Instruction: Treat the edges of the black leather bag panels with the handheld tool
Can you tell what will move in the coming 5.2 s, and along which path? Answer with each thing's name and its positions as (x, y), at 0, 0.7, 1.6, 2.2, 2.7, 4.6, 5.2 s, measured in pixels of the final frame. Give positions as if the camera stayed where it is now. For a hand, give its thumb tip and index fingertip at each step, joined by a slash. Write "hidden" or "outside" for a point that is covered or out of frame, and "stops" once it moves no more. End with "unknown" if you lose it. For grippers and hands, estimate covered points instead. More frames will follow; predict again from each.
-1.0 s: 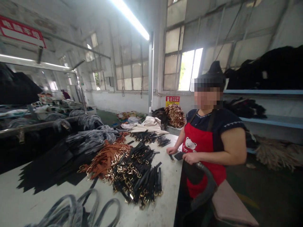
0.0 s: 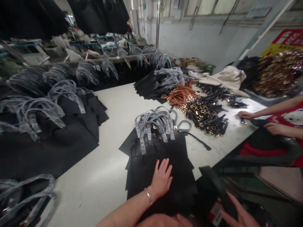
black leather bag panel with wrapped handles and clasp strap: (160, 178) (160, 178) (160, 178) (160, 178) (157, 166) (160, 180) (159, 174)
black handheld nozzle tool with hose: hidden (176, 165) (148, 169) (173, 158) (207, 197) hidden (184, 170)
left hand: (173, 177)/(173, 166) (170, 185)/(170, 173) (168, 185)/(172, 177) (168, 179)/(168, 168) (157, 163)/(159, 155) (151, 155)/(155, 156) (163, 154)/(161, 158)

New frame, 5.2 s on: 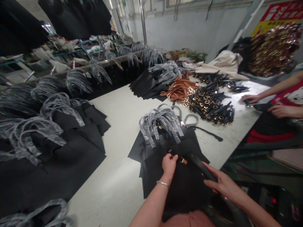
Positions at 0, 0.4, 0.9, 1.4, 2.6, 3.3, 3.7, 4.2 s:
black leather bag panel with wrapped handles and clasp strap: (176, 177) (176, 175) (175, 177) (173, 179) (172, 186) (166, 190) (168, 185) (168, 184)
black handheld nozzle tool with hose: (204, 168) (196, 166) (193, 163) (186, 166) (188, 177) (185, 183) (191, 178) (188, 175)
left hand: (177, 155)/(175, 159) (170, 156)/(172, 157) (168, 152)/(168, 156) (166, 152)/(164, 156) (163, 167)/(162, 164) (167, 175)/(168, 166) (171, 176)/(168, 161) (167, 174)/(163, 164)
right hand: (206, 179)/(203, 162) (202, 177)/(195, 159) (195, 172)/(193, 155) (190, 176)/(183, 159) (194, 190)/(187, 168) (192, 200)/(182, 175) (193, 193)/(187, 170) (193, 190)/(188, 168)

